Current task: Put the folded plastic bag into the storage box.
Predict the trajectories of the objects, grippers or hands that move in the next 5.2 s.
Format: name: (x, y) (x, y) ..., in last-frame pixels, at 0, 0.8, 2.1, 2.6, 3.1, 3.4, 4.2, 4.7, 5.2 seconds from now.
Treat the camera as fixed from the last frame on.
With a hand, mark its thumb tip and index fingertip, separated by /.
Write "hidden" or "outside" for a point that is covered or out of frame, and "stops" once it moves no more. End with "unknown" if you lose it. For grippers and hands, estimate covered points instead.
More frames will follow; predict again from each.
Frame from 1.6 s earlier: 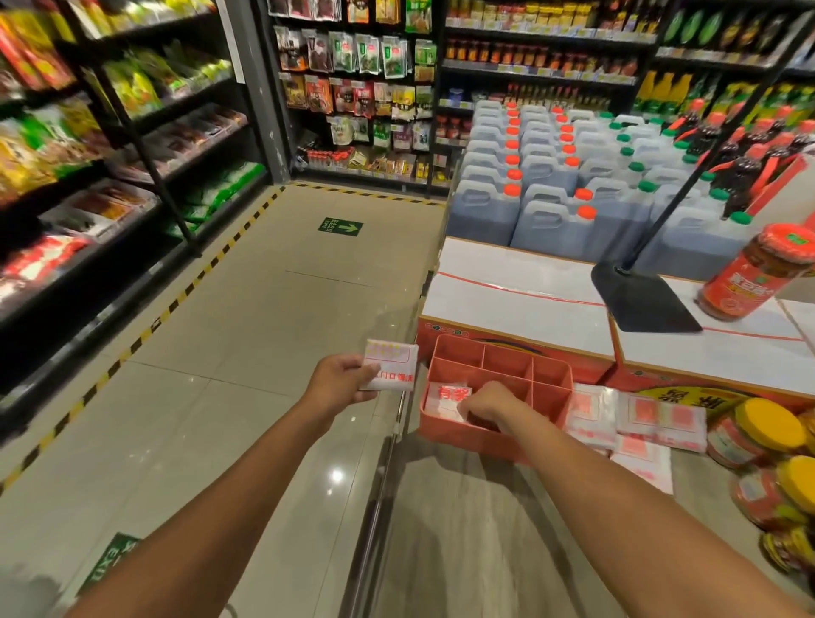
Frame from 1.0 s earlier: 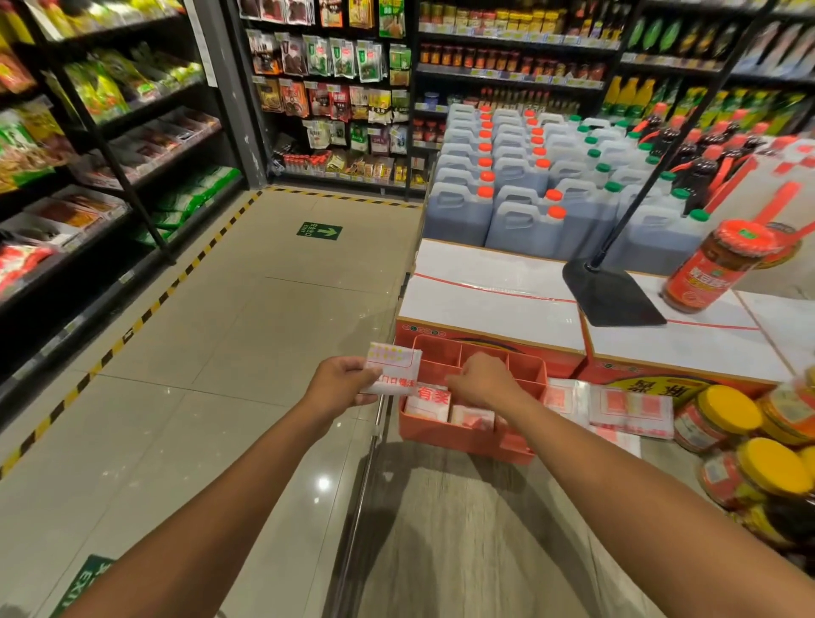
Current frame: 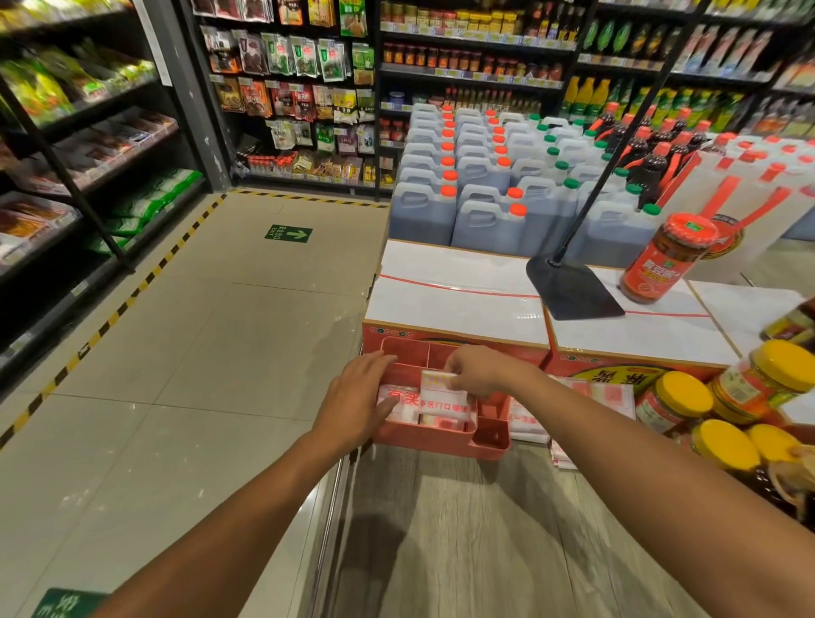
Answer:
folded plastic bag with red lettering: (443, 396) (431, 412) hidden hidden (447, 418) stops
folded plastic bag with red square: (563, 454) (563, 454) (563, 454) (597, 439) (611, 414) (552, 410) (507, 413) (498, 410) (419, 382)
folded plastic bag with yellow patch: hidden hidden hidden hidden (595, 464) (595, 464) (570, 448) (595, 451) (529, 388)
left hand: (401, 396)/(394, 354) (394, 402)/(383, 360) (495, 434)/(494, 393) (496, 432)/(493, 391) (522, 414)/(512, 378) (525, 398)/(531, 401) (490, 406)/(495, 401) (481, 399)/(488, 394) (401, 375)/(400, 368)
right hand: (450, 381)/(452, 384) (451, 395)/(445, 394) (594, 445)/(609, 448) (600, 446)/(612, 449) (609, 415)/(617, 414) (555, 413)/(560, 407) (581, 459)/(594, 454) (613, 464)/(615, 470) (550, 400)/(546, 392)

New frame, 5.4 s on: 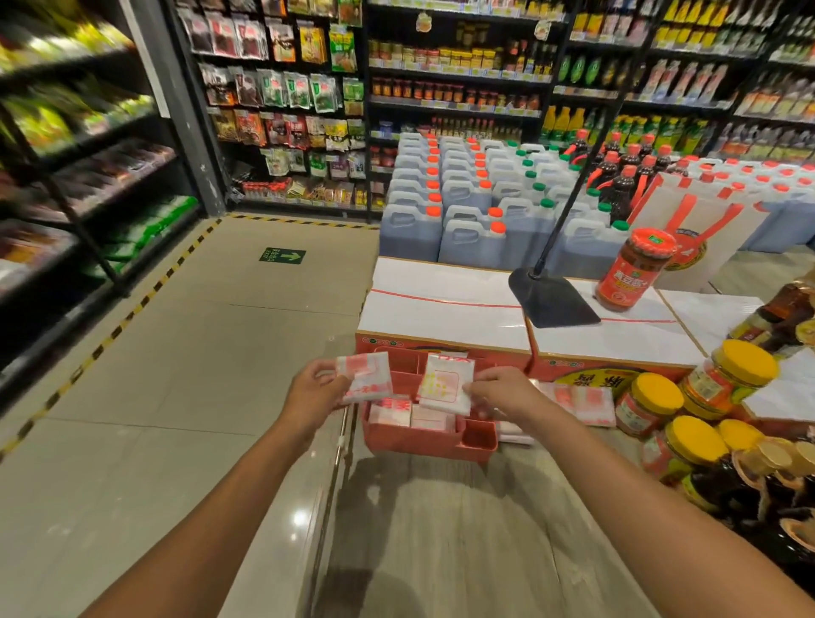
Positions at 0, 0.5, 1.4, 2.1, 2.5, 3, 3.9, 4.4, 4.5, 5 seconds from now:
folded plastic bag with red square: (364, 377) (321, 388) (399, 388) (433, 414) (425, 417) (440, 419) stops
folded plastic bag with yellow patch: (447, 384) (388, 406) stops
left hand: (349, 375)/(345, 368) (301, 390)/(299, 382) (382, 386)/(378, 362) (391, 410)/(379, 375) (392, 411)/(380, 377) (404, 413)/(396, 375) (463, 425)/(456, 386) (464, 424)/(457, 385) (467, 421)/(459, 383) (488, 383)/(496, 389)
right hand: (468, 391)/(466, 396) (414, 419)/(417, 415) (399, 371)/(396, 369) (441, 401)/(438, 403) (450, 404)/(441, 401) (459, 393)/(463, 395) (524, 414)/(531, 426) (538, 418)/(547, 414) (540, 415)/(548, 414) (521, 402)/(517, 396)

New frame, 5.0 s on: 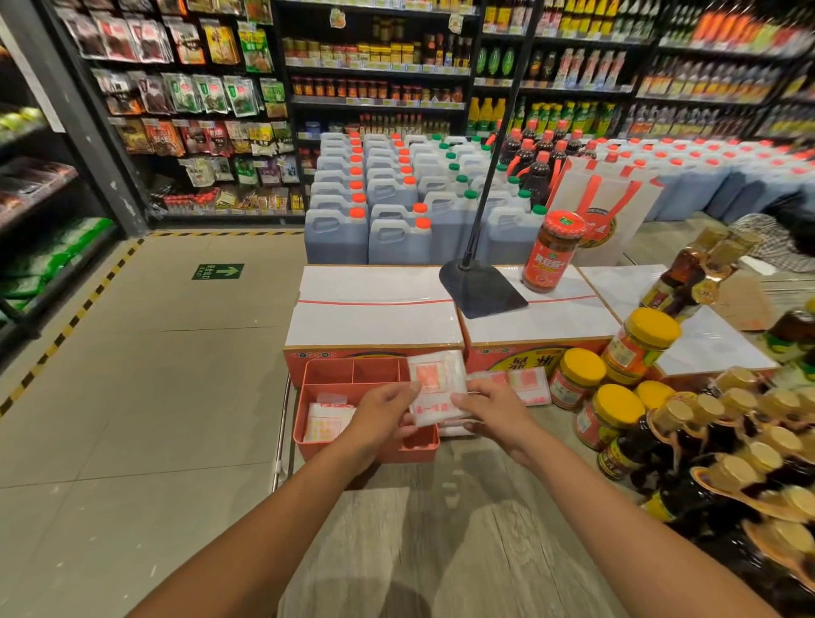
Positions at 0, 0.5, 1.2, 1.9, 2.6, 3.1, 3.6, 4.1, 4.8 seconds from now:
folded plastic bag with red square: (437, 387) (393, 405) (388, 405) (286, 395) (213, 391) (226, 396) (296, 394) (357, 407) (350, 416)
folded plastic bag with yellow patch: hidden (456, 399) (460, 395) (398, 390) (324, 416) stops
left hand: (418, 384)/(427, 388) (384, 403)/(388, 398) (380, 402)/(383, 394) (289, 388)/(296, 381) (224, 390)/(232, 382) (236, 395)/(244, 387) (307, 389)/(311, 379) (325, 440)/(325, 434) (320, 448)/(323, 434)
right hand: (454, 397)/(450, 392) (471, 403)/(478, 402) (478, 400)/(479, 399) (420, 399)/(420, 401) (350, 433)/(356, 436) (330, 412)/(355, 417) (333, 386)/(332, 386) (386, 405)/(391, 410) (379, 417)/(372, 407)

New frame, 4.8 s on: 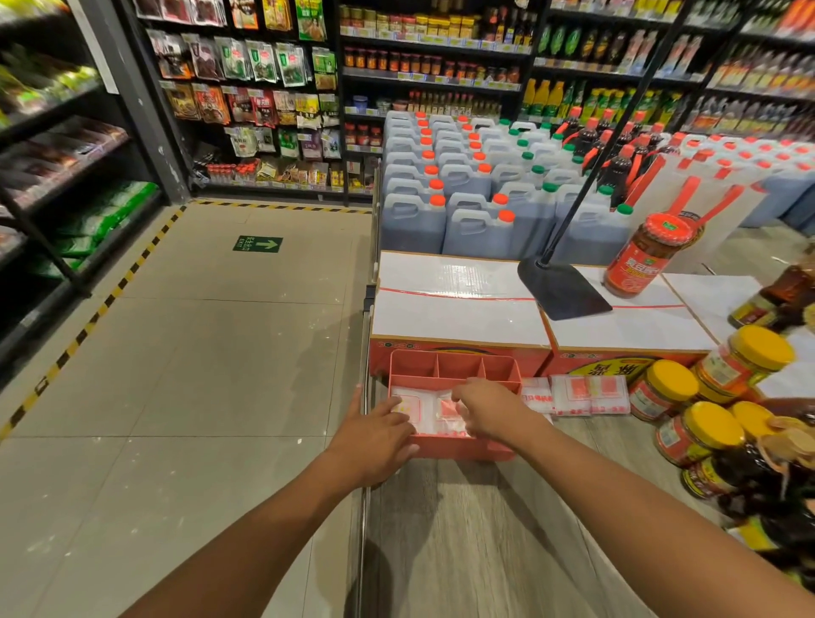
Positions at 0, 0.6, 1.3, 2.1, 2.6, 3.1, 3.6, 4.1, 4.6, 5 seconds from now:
folded plastic bag with red square: (450, 413) (445, 419) (466, 412) stops
folded plastic bag with red lettering: (536, 395) (536, 395) (536, 395) (536, 395) (539, 391) (560, 387) (509, 408) (496, 410) (475, 413) (431, 394)
folded plastic bag with round red logo: (539, 423) (539, 423) (539, 423) (539, 423) (539, 423) (539, 423) (539, 423) (530, 408) (546, 407) (532, 389)
left hand: (417, 442)/(413, 427) (417, 445)/(411, 429) (462, 433)/(457, 409) (490, 436)/(483, 404) (490, 431)/(481, 403) (525, 396)/(522, 399) (497, 402)/(499, 402) (483, 402)/(480, 399) (467, 403)/(463, 393) (422, 380)/(421, 374)
right hand: (467, 414)/(459, 404) (458, 418)/(449, 408) (549, 391)/(546, 394) (544, 402)/(546, 410) (553, 400)/(554, 399) (579, 400)/(579, 399) (555, 424)/(552, 422) (544, 414)/(547, 416) (565, 423)/(561, 417) (553, 404)/(549, 397)

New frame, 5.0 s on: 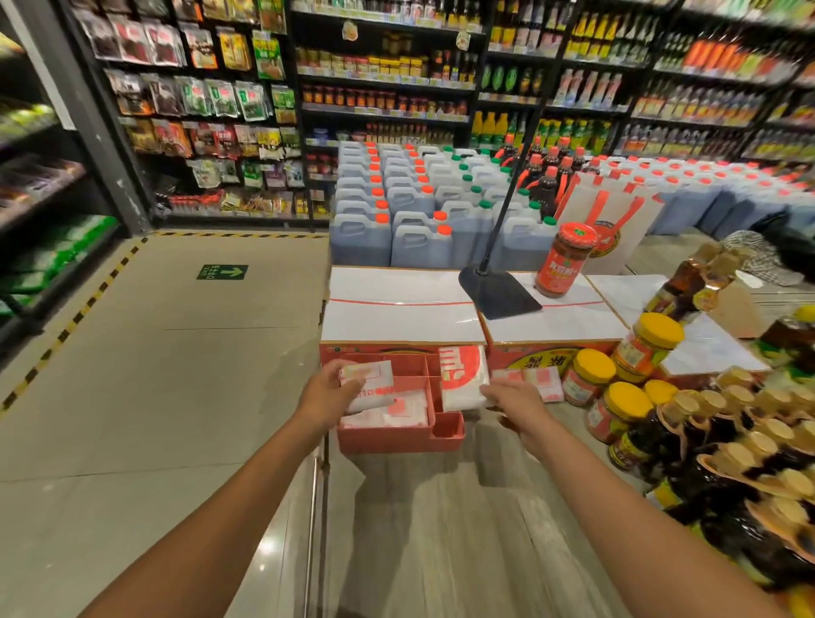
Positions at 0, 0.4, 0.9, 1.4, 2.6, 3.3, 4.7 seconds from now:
folded plastic bag with red lettering: (368, 385) (298, 386) (287, 383) (292, 387) (358, 377) (393, 410) (406, 402)
folded plastic bag with round red logo: (463, 377) (372, 394) (354, 395) (356, 404) (363, 407) stops
left hand: (362, 375)/(361, 369) (290, 377)/(289, 366) (278, 379)/(277, 370) (284, 382)/(283, 373) (351, 368)/(351, 357) (364, 418)/(367, 408) (394, 409)/(393, 392)
right hand: (482, 389)/(480, 384) (392, 404)/(393, 407) (371, 409)/(381, 393) (359, 423)/(345, 396) (373, 360)/(370, 359) (403, 411)/(394, 398) (430, 393)/(424, 392)

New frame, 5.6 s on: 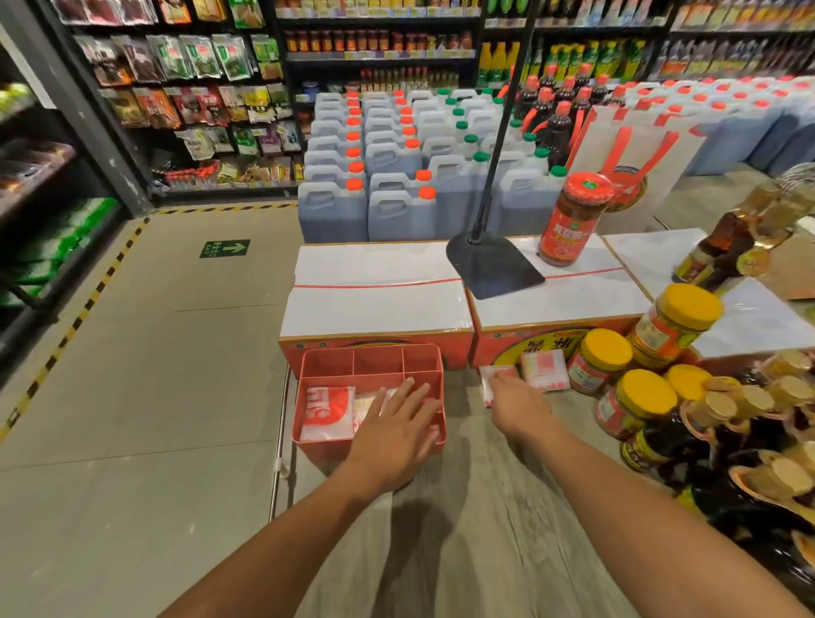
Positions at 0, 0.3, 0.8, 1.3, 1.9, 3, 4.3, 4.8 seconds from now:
folded plastic bag with red square: (497, 384) (489, 422) (501, 454) (498, 455) (474, 406) (437, 390) (381, 408) (313, 386)
folded plastic bag with red and yellow print: (544, 370) (544, 370) (544, 370) (544, 370) (544, 370) (508, 409) (491, 477) (453, 388)
left hand: (437, 426)/(437, 395) (438, 429)/(436, 398) (441, 432)/(443, 403) (444, 425)/(454, 396) (466, 401)/(466, 420) (429, 389)/(435, 384) (373, 406)/(382, 402) (304, 384)/(312, 382)
right hand: (502, 403)/(494, 391) (500, 422)/(492, 413) (502, 460)/(495, 434) (500, 448)/(499, 431) (479, 395)/(463, 372) (514, 418)/(498, 413) (500, 476)/(505, 469) (451, 393)/(462, 381)

